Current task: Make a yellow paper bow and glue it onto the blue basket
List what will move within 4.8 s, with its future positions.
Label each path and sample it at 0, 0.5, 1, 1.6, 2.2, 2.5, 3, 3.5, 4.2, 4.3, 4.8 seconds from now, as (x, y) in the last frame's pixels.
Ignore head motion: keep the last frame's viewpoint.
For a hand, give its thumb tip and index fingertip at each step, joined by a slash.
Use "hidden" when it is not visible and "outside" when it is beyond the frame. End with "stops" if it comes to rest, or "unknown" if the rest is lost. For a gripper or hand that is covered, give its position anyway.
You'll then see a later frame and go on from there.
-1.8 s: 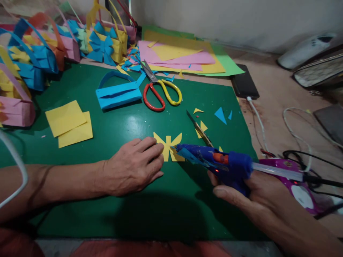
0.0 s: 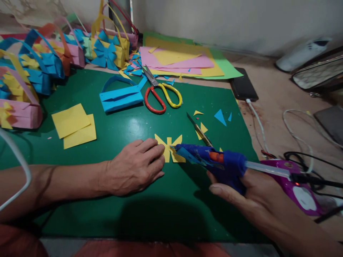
blue hot glue gun: (221, 161) (236, 167) hidden (219, 92) (219, 97) stops
left hand: (164, 171)/(163, 159) (164, 171)/(162, 159) (163, 171)/(162, 162) (163, 171)/(162, 161) (160, 162)/(154, 160) (160, 162)/(153, 158) (163, 169)/(156, 164) (162, 167)/(157, 165) stops
right hand: (207, 178)/(211, 184) (215, 184)/(232, 199) outside (220, 108)/(219, 100) (181, 141)/(181, 142) (181, 146)/(188, 150) (183, 155)/(178, 151) (179, 154)/(176, 152) (177, 152)/(180, 155) (176, 151)/(179, 154) (174, 149)/(176, 150)

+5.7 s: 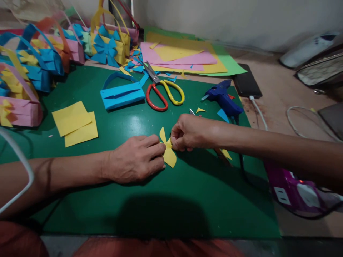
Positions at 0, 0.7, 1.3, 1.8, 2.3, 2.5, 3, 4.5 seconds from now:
right hand: (178, 147)/(180, 150) (181, 146)/(178, 149) (179, 146)/(178, 149) (179, 145)/(177, 147) (176, 144)/(177, 147) (176, 144)/(177, 148) (177, 144)/(176, 146) (183, 166)/(180, 165)

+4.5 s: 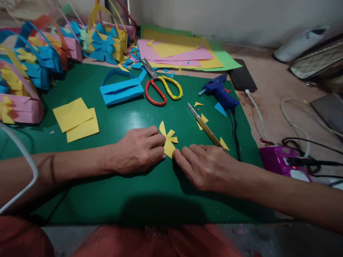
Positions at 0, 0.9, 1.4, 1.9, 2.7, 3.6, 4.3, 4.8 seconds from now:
left hand: (167, 154)/(158, 152) (167, 156)/(158, 152) (168, 158)/(158, 153) (169, 159)/(161, 151) (166, 148)/(163, 151) (175, 168)/(170, 158) stops
right hand: (183, 157)/(180, 157) (183, 149)/(179, 146) (180, 159)/(177, 153) (182, 151)/(180, 149) (179, 149)/(178, 148) (181, 144)/(180, 152) (176, 143)/(176, 151) (178, 146)/(180, 155)

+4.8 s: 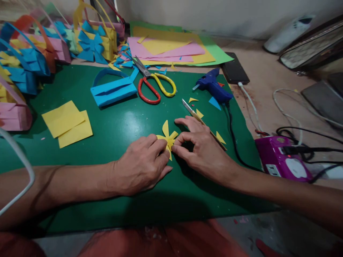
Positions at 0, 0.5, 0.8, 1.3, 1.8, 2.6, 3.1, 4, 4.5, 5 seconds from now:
right hand: (175, 143)/(178, 152) (177, 141)/(178, 150) (176, 140)/(177, 149) (176, 138)/(177, 147) (176, 136)/(177, 147) (175, 138)/(172, 142) (174, 137)/(170, 143) (193, 143)/(170, 143) (191, 138)/(171, 143) (179, 151)/(181, 154)

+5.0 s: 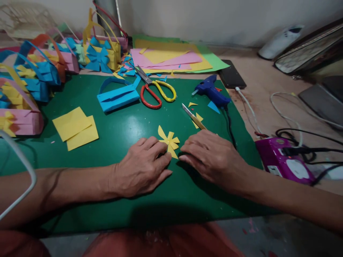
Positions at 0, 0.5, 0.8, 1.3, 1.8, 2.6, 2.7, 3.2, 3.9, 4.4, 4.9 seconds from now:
yellow paper bow: (169, 142) (165, 145) (165, 151) (161, 160) (158, 166) (165, 151) (165, 151) (164, 152) (165, 152) (166, 150) (165, 148)
left hand: (171, 171)/(169, 159) (158, 136)/(163, 131) (160, 143)/(155, 144) (160, 146)/(155, 145) (158, 145)/(155, 145) (162, 158)/(157, 155) (162, 157)/(157, 155) (162, 157)/(156, 155) (164, 159)/(157, 155) (172, 163)/(155, 159) (168, 159)/(158, 157)
right hand: (181, 153)/(183, 156) (186, 136)/(186, 140) (182, 142)/(185, 147) (177, 149)/(186, 151) (173, 160)/(185, 164) (174, 129)/(183, 130) (178, 124)/(187, 126) (189, 171)/(181, 162) (179, 158)/(175, 160) (178, 157)/(174, 163) (171, 151)/(169, 155)

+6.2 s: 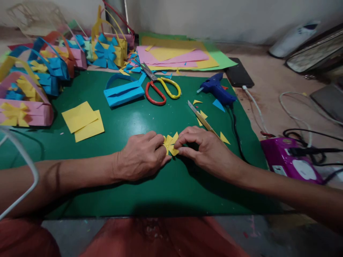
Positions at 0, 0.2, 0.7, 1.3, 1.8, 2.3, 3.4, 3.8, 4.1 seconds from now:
right hand: (176, 147)/(175, 150) (176, 149)/(174, 151) (173, 150)/(172, 155) (168, 152)/(169, 154) (173, 149)/(175, 154) (177, 144)/(181, 153) (174, 142)/(180, 151) stops

